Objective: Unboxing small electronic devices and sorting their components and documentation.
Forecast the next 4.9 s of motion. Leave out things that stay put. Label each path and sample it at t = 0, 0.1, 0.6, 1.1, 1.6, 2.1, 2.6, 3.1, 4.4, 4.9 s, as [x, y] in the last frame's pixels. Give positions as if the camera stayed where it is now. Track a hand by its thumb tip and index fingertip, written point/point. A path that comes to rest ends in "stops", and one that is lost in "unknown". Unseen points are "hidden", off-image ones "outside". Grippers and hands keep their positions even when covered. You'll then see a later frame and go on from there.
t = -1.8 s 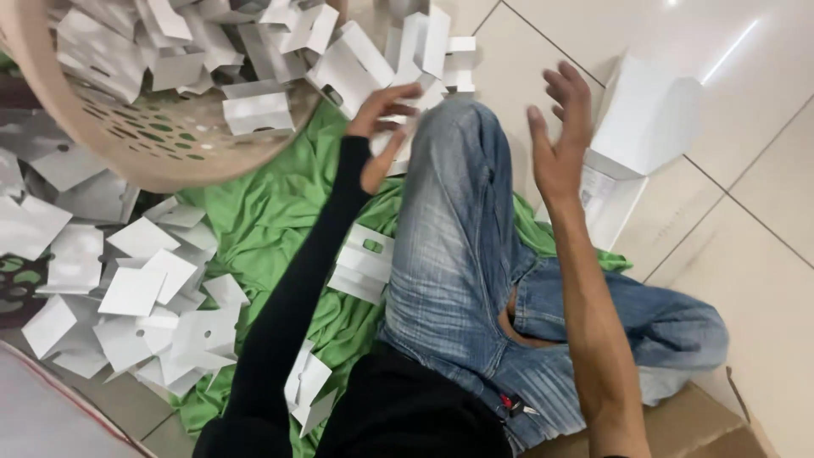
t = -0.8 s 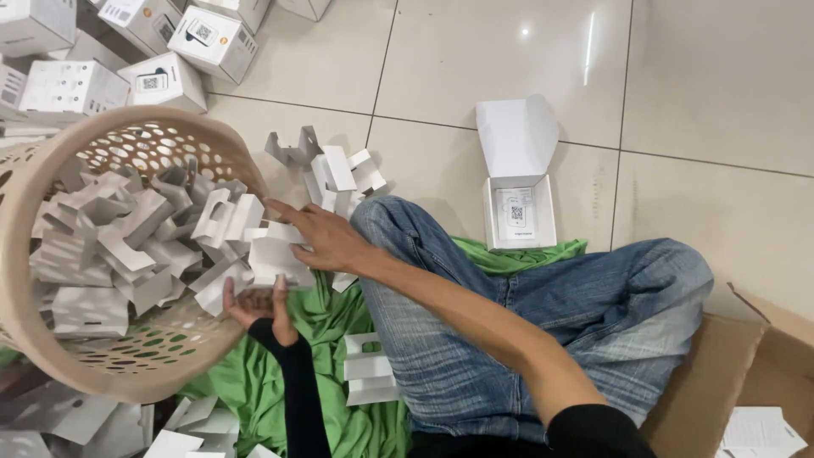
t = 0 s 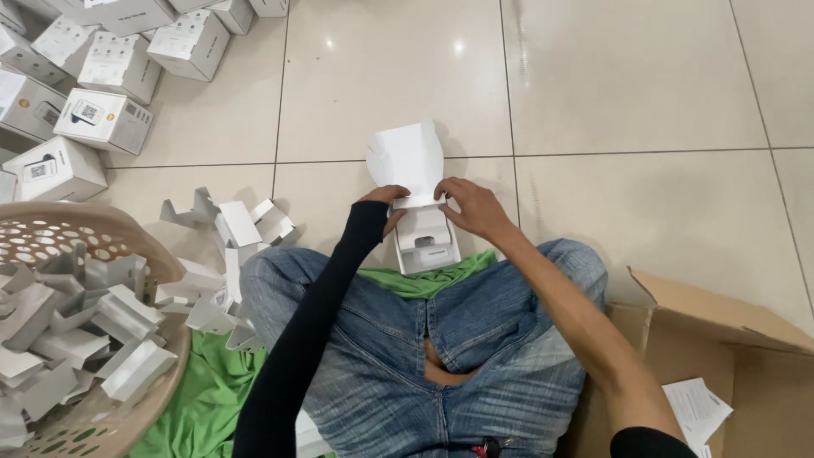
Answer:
white product box with hinged lid: [422, 226] [422, 226] [422, 226] [422, 226] [422, 226] [422, 226] [422, 226] [422, 226] [422, 226] [486, 153]
folded white slotted insert: [422, 225] [421, 223] [394, 359] [394, 359] [394, 359] [394, 359] [394, 359] hidden hidden hidden
white insert with round hole: hidden hidden hidden hidden outside [283, 431] [485, 215] [493, 166] [487, 173] [490, 161]
left hand: [403, 212]/[404, 193] [402, 215]/[401, 202] [324, 253]/[321, 225] outside outside outside/[268, 450] [478, 235]/[425, 185] [468, 192]/[463, 152] [470, 187]/[458, 141] [469, 149]/[435, 114]
right hand: [441, 210]/[439, 197] [439, 212]/[438, 201] [360, 196]/[355, 191] [303, 417]/[281, 410] outside [317, 454]/[267, 431] [504, 263]/[539, 206] [522, 163]/[509, 113] [517, 179]/[501, 130] [499, 141]/[518, 92]

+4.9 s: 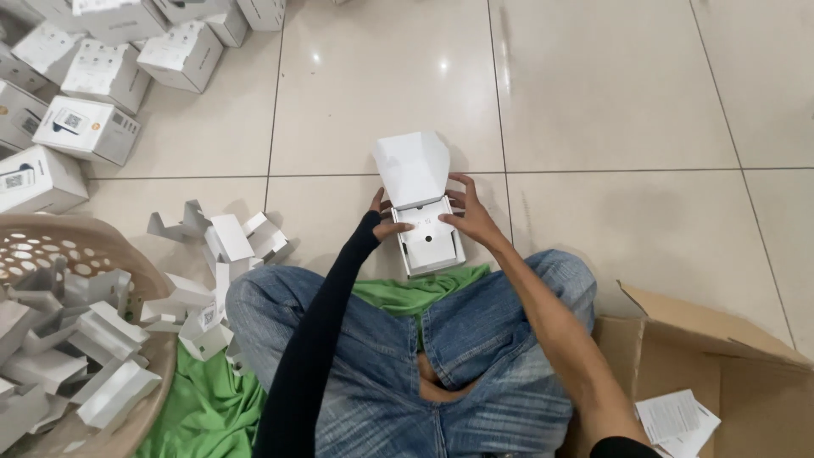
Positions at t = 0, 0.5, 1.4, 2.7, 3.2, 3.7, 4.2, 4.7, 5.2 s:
white product box with hinged lid: [425, 226] [433, 219] [455, 213] hidden hidden hidden hidden hidden hidden
white product box with hinged lid: hidden hidden hidden hidden hidden hidden hidden [261, 160] [397, 241]
left hand: [408, 223]/[377, 186] [408, 217]/[397, 178] [424, 228]/[429, 189] [450, 299]/[451, 266] [441, 298]/[445, 264] [221, 215]/[210, 188] [54, 142]/[28, 145] [244, 159]/[209, 154] [379, 257]/[354, 226]
right hand: [433, 219]/[449, 173] [450, 201]/[452, 177] [518, 231]/[495, 222] [453, 260]/[470, 223] [445, 266]/[463, 224] [245, 239]/[247, 200] [227, 229]/[222, 202] [251, 207]/[269, 174] [405, 263]/[422, 243]

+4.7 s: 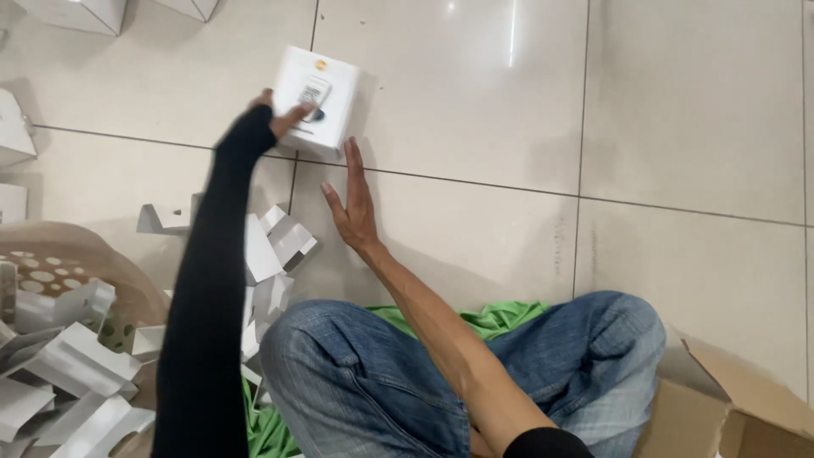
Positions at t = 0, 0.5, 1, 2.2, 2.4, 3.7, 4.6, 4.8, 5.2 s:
white product box with hinged lid: [315, 102] [477, 231] [487, 253] [449, 202] stops
white QR code leaflets: hidden hidden hidden hidden hidden outside outside [693, 438] [447, 274]
left hand: [308, 110]/[261, 94] [466, 256]/[435, 211] [465, 293]/[453, 293] [539, 313]/[568, 289] [663, 384]/[717, 376] outside outside [705, 433]/[705, 418] [448, 276]/[445, 253]
right hand: [324, 184]/[347, 142] [503, 276]/[516, 245] [534, 283]/[545, 255] [670, 440]/[696, 413] outside outside outside outside [512, 287]/[516, 267]

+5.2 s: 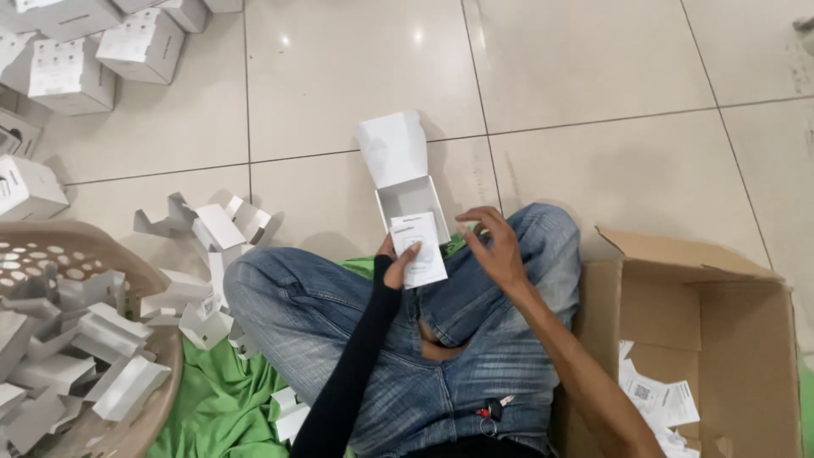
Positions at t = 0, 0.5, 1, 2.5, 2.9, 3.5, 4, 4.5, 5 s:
white product box with hinged lid: [410, 201] [394, 184] [411, 217] stops
white QR code leaflets: [418, 249] [406, 201] [381, 208] [381, 208] [381, 208] [381, 208] hidden hidden hidden
folded white slotted insert: hidden hidden hidden [82, 285] [315, 268] [385, 197] [385, 208] [408, 227] [408, 227]
folded white slotted insert: [290, 413] [290, 413] [290, 413] [290, 413] [290, 413] [290, 413] [290, 413] [290, 413] [222, 450]
left hand: [418, 248]/[413, 232] [406, 197]/[400, 178] [361, 233]/[350, 201] [1, 336]/outside [280, 296]/[268, 275] [363, 183]/[356, 169] [355, 205]/[356, 191] [142, 450]/[122, 437] outside
right hand: [458, 232]/[458, 218] [423, 209]/[424, 186] [411, 200]/[418, 167] [79, 300]/[48, 246] [321, 272]/[312, 233] [393, 179]/[388, 168] [383, 180]/[370, 160] [216, 372]/[192, 373] [220, 444]/[208, 433]

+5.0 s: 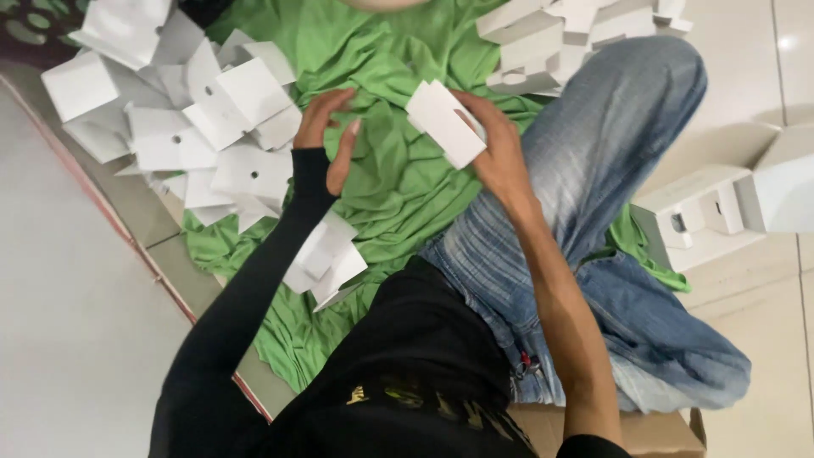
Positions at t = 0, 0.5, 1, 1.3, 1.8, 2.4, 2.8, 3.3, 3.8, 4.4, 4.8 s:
white product box with hinged lid: [706, 214] [706, 214] [706, 214] [706, 214] [706, 214] [706, 214] [706, 214] [756, 221] [786, 256] [780, 280] [795, 272]
folded white slotted insert: [446, 123] [600, 33] [738, 338] stops
left hand: [354, 125]/[349, 91] [359, 41]/outside [631, 276]/[667, 218] [700, 382]/[777, 303] [639, 388]/[729, 377] [766, 271]/outside [734, 233]/outside [790, 204]/outside outside [801, 249]/outside [808, 249]/outside
right hand: [456, 119]/[454, 90] [550, 104]/[569, 61] [567, 367]/[629, 298] [656, 338]/[658, 303] [667, 370]/[650, 339] [783, 334]/outside [748, 292]/outside outside outside outside outside

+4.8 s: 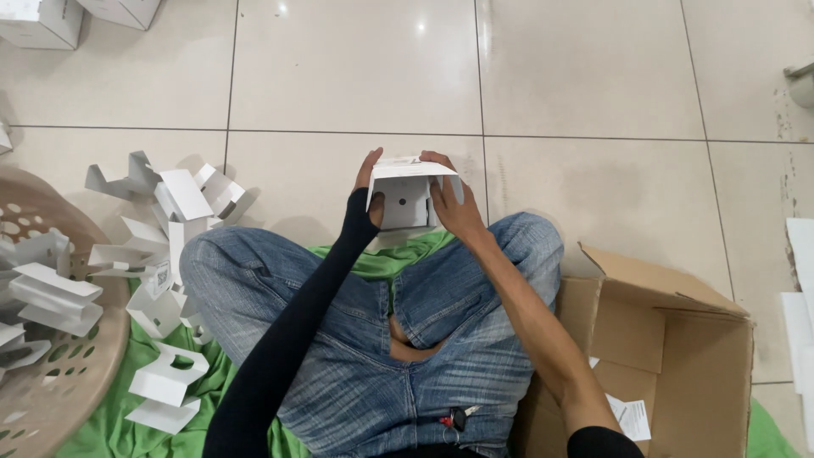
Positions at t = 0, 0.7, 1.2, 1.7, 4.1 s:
white product box with hinged lid: [407, 196] [409, 207] [416, 200] [420, 194] outside
left hand: [375, 196]/[372, 151] [371, 224]/[394, 188] [400, 245]/[379, 208] [401, 237]/[392, 202] [272, 138]/[276, 116]
right hand: [436, 183]/[427, 156] [460, 229]/[430, 190] [430, 243]/[446, 201] [441, 238]/[445, 198] unknown

